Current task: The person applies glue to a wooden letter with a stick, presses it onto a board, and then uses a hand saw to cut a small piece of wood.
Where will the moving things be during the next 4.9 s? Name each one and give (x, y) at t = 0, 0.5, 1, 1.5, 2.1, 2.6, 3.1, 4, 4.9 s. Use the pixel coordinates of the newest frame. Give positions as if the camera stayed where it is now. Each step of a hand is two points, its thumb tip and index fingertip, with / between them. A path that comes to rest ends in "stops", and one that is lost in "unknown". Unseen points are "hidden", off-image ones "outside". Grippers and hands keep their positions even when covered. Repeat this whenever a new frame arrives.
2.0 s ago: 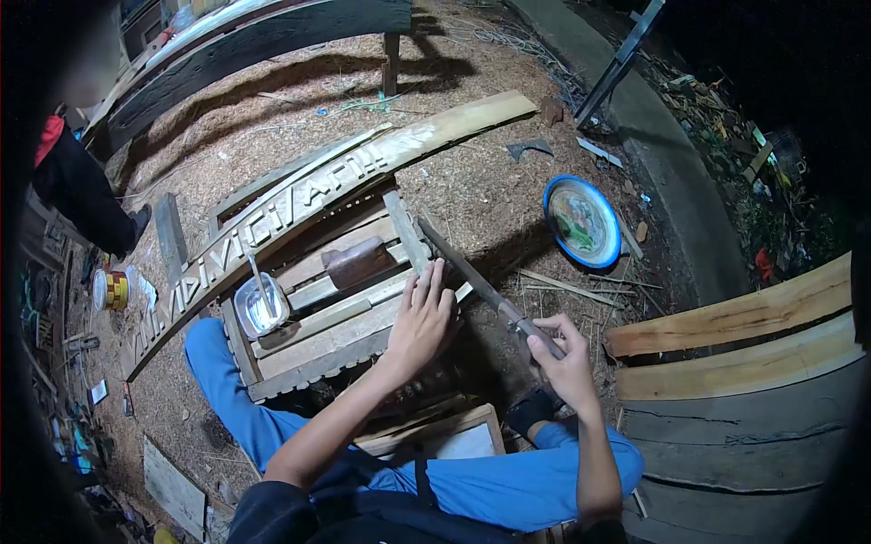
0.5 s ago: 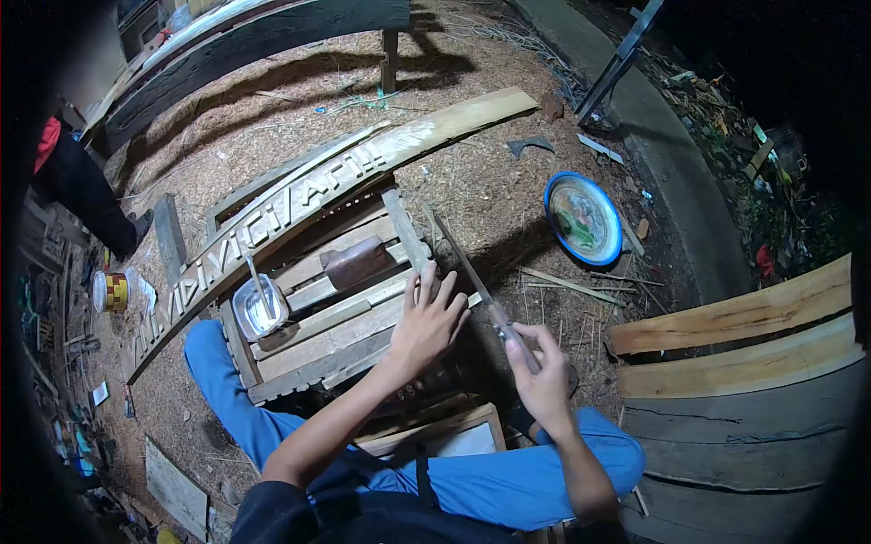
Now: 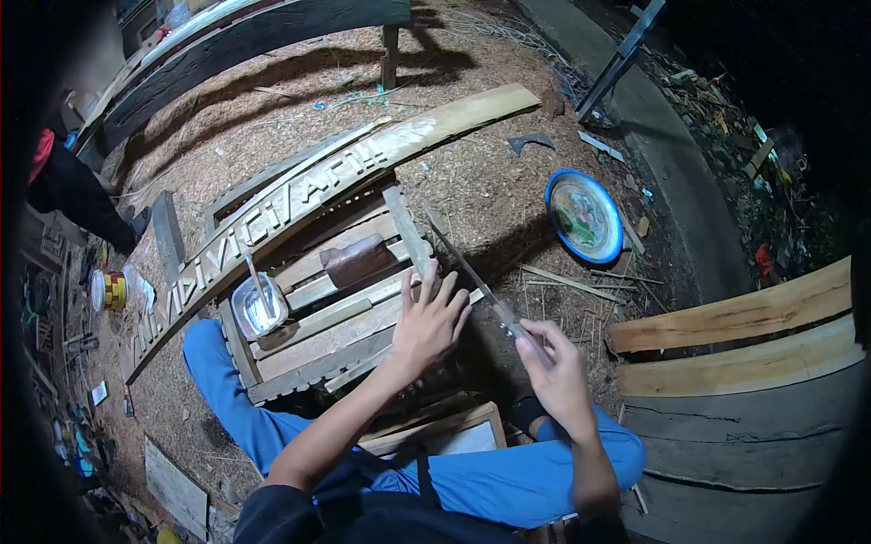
hand saw with narrow blade: (490, 296) (484, 289) (494, 299) (482, 283) (486, 284) (484, 284) (477, 279) (497, 287) (500, 277)
left hand: (467, 307)/(461, 287) (468, 305)/(461, 288) (468, 305)/(460, 291) (468, 307)/(460, 294) (467, 303)/(458, 292) (468, 304)/(460, 294) (468, 303)/(459, 292) (462, 302)/(460, 285) (461, 283)/(454, 284)
right hand: (522, 336)/(524, 323) (513, 332)/(516, 321) (527, 340)/(525, 331) (509, 320)/(511, 310) (519, 323)/(519, 315) (513, 321)/(515, 310) (502, 318)/(505, 307) (533, 336)/(532, 321) (538, 341)/(538, 324)

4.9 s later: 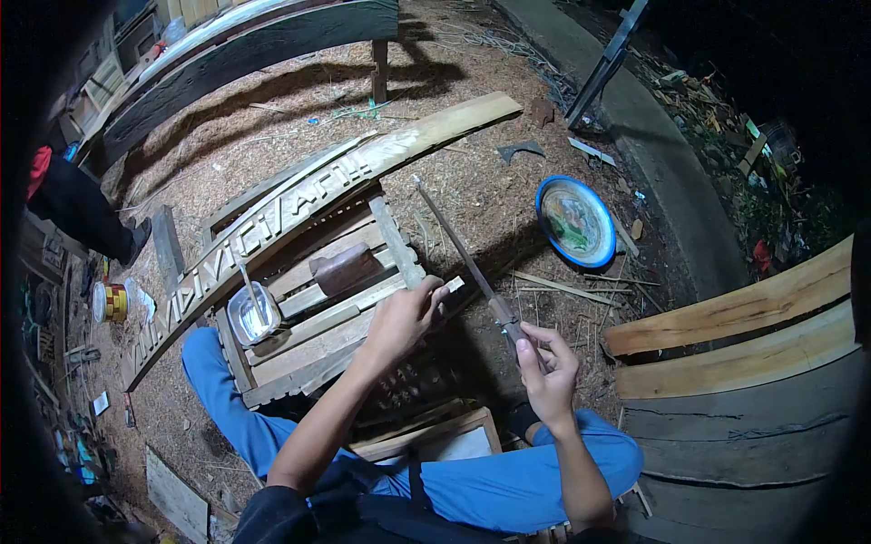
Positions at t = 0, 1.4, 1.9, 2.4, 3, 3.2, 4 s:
hand saw with narrow blade: (480, 280) (460, 293) (448, 285) (449, 283) (469, 298) (477, 282) (444, 274)
right hand: (520, 341)/(521, 325) (495, 345)/(494, 332) (481, 336)/(481, 322) (474, 337)/(477, 327) (501, 367)/(504, 354) (502, 340)/(503, 330) (477, 327)/(477, 315)

